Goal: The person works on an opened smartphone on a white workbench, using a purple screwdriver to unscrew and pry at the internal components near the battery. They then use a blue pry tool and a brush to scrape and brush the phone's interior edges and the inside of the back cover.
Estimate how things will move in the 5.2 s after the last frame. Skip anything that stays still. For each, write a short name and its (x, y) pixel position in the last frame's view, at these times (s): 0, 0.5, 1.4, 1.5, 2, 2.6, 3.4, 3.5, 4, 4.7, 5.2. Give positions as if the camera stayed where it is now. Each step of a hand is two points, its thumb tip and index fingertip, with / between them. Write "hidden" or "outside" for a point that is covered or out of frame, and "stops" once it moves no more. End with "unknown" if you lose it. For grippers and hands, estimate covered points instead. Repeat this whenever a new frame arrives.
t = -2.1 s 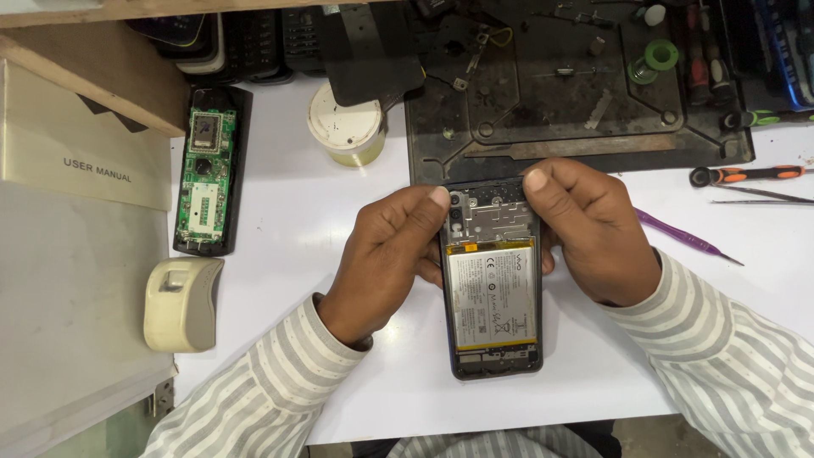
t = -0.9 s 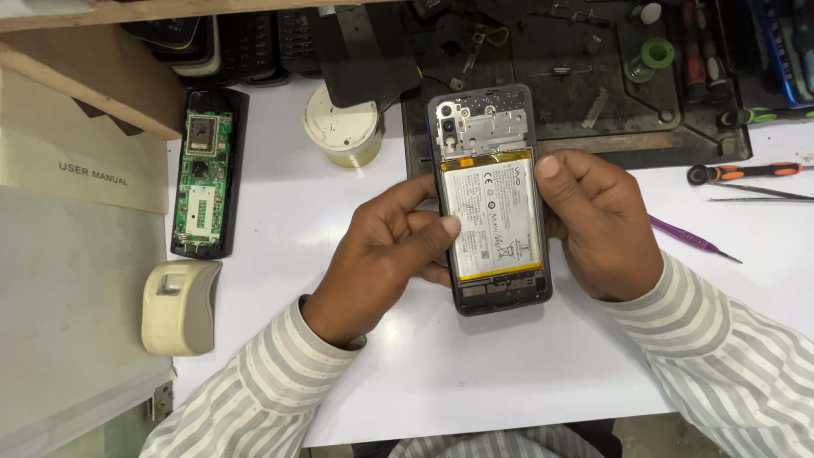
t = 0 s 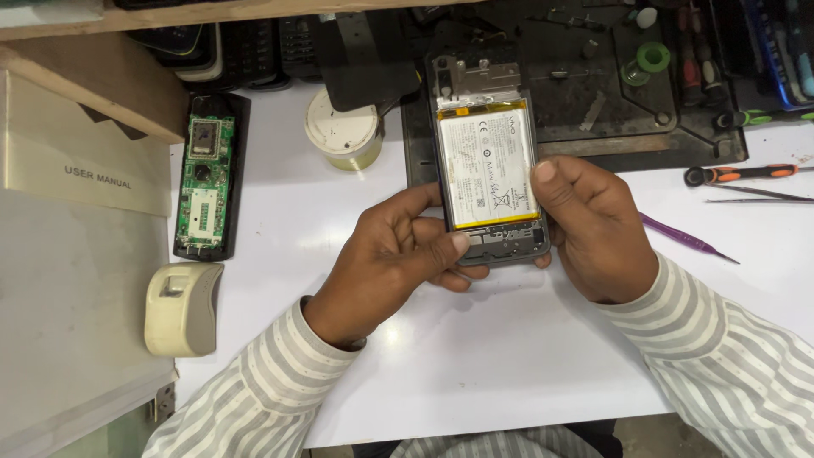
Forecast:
opened smartphone with exposed battery: (485, 155) (484, 149) (454, 125) (455, 124) (450, 134) (474, 183) (490, 209) (494, 224) (506, 229) (503, 280) (491, 294)
left hand: (459, 239)/(463, 191) (453, 229)/(459, 181) (448, 232)/(444, 173) (450, 230)/(443, 170) (459, 239)/(445, 190) (428, 207)/(454, 210) (429, 197)/(452, 193) (433, 207)/(454, 203) (447, 187)/(469, 190) (439, 226)/(456, 238) (440, 231)/(454, 257)
right hand: (548, 166)/(505, 187) (548, 169)/(507, 196) (527, 187)/(498, 213) (523, 190)/(494, 207) (488, 226)/(487, 205) (555, 187)/(500, 206) (559, 184)/(507, 199) (562, 177)/(509, 195) (561, 159)/(509, 174) (540, 185)/(504, 211) (509, 211)/(480, 241)

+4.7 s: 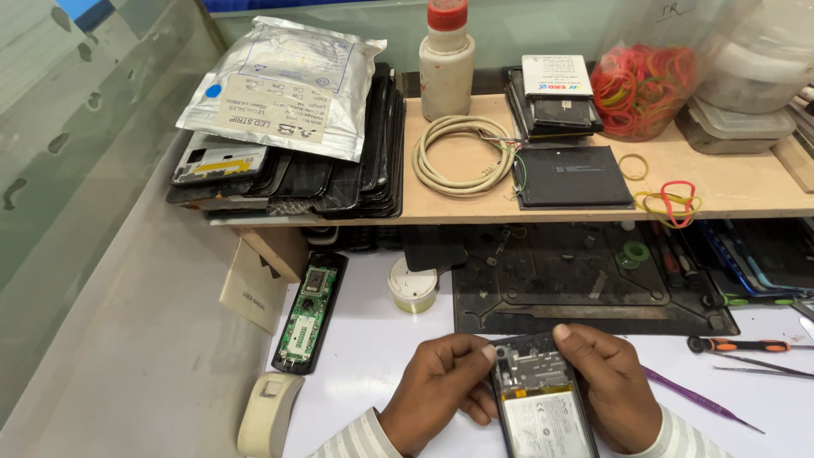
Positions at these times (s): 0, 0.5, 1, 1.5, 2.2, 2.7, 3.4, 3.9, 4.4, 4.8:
opened smartphone with exposed battery: (543, 407) (534, 418) (524, 403) (525, 388) (527, 376) (529, 368) (497, 355) (511, 374) (502, 393) (472, 419)
left hand: (491, 352)/(503, 366) (492, 356)/(501, 381) (454, 328)/(471, 355) (494, 396)/(505, 395) (496, 413)/(507, 408) (496, 429)/(502, 416) (471, 378)/(483, 376) (484, 392)/(492, 391) (463, 372)/(482, 381) (448, 375)/(467, 388)
right hand: (567, 331)/(540, 351) (544, 349)/(522, 374) (539, 358)/(521, 373) (562, 358)/(534, 361) (571, 358)/(543, 364) (571, 352)/(541, 357) (549, 383)/(529, 391) (557, 380)/(542, 396) (546, 383)/(533, 407) (543, 371)/(544, 375)

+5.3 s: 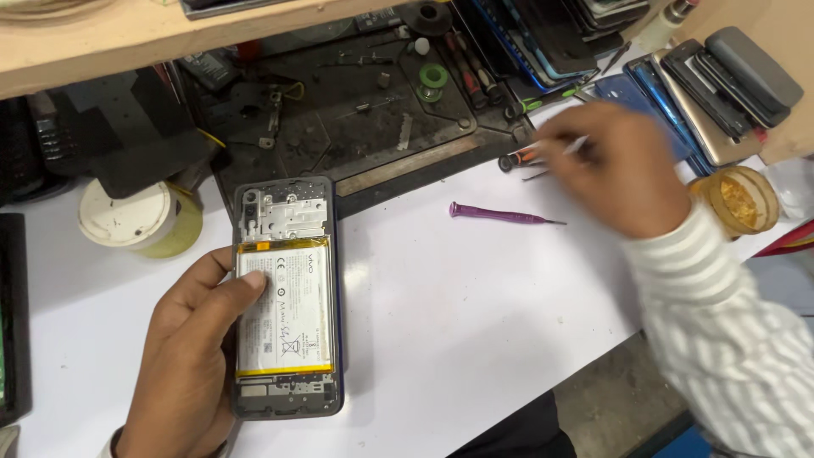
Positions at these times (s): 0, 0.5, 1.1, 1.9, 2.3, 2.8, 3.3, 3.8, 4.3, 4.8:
opened smartphone with exposed battery: (287, 299) (291, 291) (278, 292) (303, 312) (297, 335) (301, 322) (308, 334) (310, 300) (314, 314) (306, 328)
blue brush: hidden hidden hidden (532, 85) (413, 260) (429, 281) (440, 320) (428, 327) (434, 334) (430, 354)
left hand: (254, 274)/(273, 256) (262, 273)/(276, 250) (245, 298)/(257, 252) (270, 325)/(287, 263) (268, 326)/(259, 325) (256, 307)/(240, 345) (320, 359)/(306, 331) (326, 332)/(319, 299) (318, 355)/(305, 307) (312, 364)/(279, 308)
right hand: (546, 148)/(546, 137) (639, 131)/(638, 118) (607, 106)/(603, 104) (503, 120)/(494, 84) (388, 275)/(343, 245) (422, 292)/(406, 268) (448, 329)/(423, 309) (422, 346)/(391, 338) (432, 362)/(398, 347) (431, 387)/(395, 366)

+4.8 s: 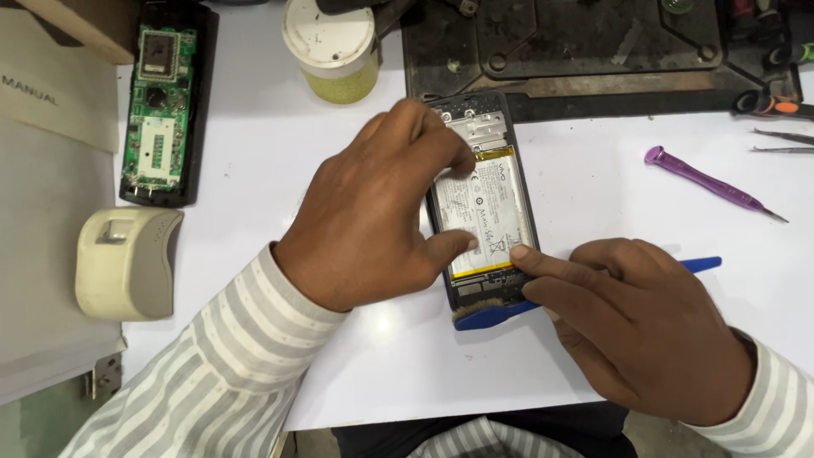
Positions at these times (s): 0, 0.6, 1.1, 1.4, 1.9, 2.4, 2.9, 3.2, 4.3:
opened smartphone with exposed battery: (476, 204) (477, 219) (468, 229) (471, 235) (488, 272) (482, 296) (481, 283) (479, 279) (481, 271)
blue brush: (588, 291) (588, 288) (614, 277) (587, 291) (624, 329) (602, 377) (616, 367) (620, 352) (622, 320)
left hand: (462, 246)/(459, 168) (457, 262)/(494, 220) (454, 272)/(486, 239) (456, 274)/(486, 242) (468, 308)/(499, 276) (468, 332)/(499, 300) (465, 318)/(495, 286) (464, 315)/(494, 283) (465, 309)/(494, 276)
right hand: (568, 328)/(543, 289) (587, 322)/(554, 282) (632, 298)/(613, 277) (580, 313)/(546, 283) (611, 338)/(584, 318) (580, 380)/(553, 368) (612, 383)/(580, 363) (633, 372)/(603, 349) (618, 328)/(599, 311)

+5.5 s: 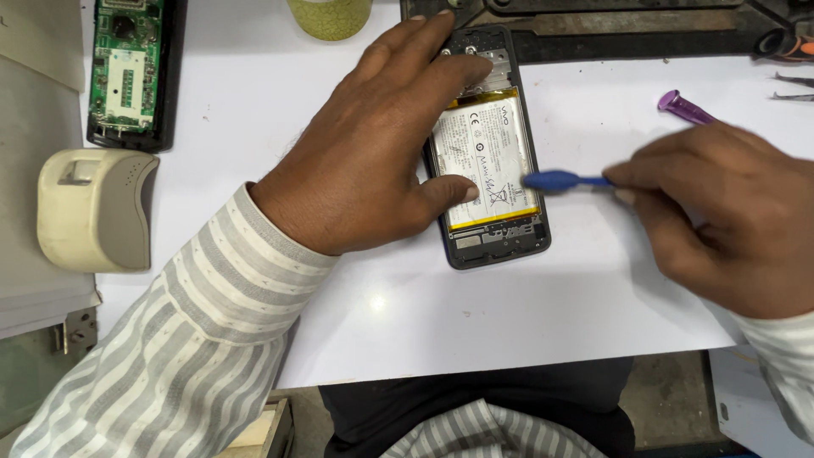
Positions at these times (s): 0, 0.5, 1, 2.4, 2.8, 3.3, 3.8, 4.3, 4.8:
opened smartphone with exposed battery: (485, 150) (481, 196) (474, 196) (484, 149) (468, 133) (471, 122) (475, 112) (467, 138) (446, 90)
blue brush: (636, 182) (625, 221) (618, 162) (615, 42) (565, 7) outside (557, 22) (542, 39) (502, 80)
left hand: (467, 195)/(480, 62) (474, 195)/(489, 80) (457, 197)/(476, 72) (404, 84)/(405, 43) (406, 72)/(397, 37) (411, 64)/(401, 18) (416, 53)/(406, 11) (416, 53)/(406, 21) outside
right hand: (637, 196)/(632, 174) (633, 241)/(611, 220) (615, 170)/(603, 155) (611, 52)/(602, 31) (556, 22)/(540, 3) outside (501, 63)/outside (514, 64)/(466, 19) (514, 89)/(439, 40)

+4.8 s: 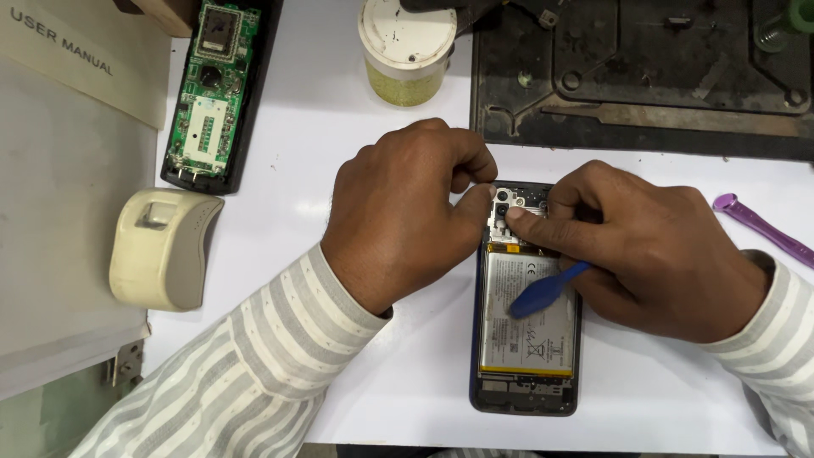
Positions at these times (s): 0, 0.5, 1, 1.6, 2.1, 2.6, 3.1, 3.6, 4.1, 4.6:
opened smartphone with exposed battery: (528, 299) (550, 300) (550, 307) (558, 320) (546, 308) (540, 311) (542, 309) (544, 311) (543, 316) (539, 318)
blue brush: (579, 270) (596, 269) (592, 258) (677, 191) (670, 198) (638, 202) (642, 222) (640, 229) (643, 257) (605, 313)
left hand: (478, 192)/(479, 186) (493, 187)/(500, 184) (498, 197)/(501, 193) (501, 215)/(503, 204) (489, 244)/(489, 197) (480, 247)/(481, 200) (483, 246)/(485, 192) (487, 209)/(487, 201) (485, 209)/(485, 203) (479, 209)/(479, 206)
right hand: (587, 271)/(518, 220) (600, 267)/(533, 218) (593, 255)/(547, 209) (680, 201)/(684, 187) (655, 207)/(649, 193) (596, 209)/(597, 196) (599, 231)/(605, 218) (595, 240)/(605, 228) (616, 269)/(598, 250) (619, 343)/(588, 310)

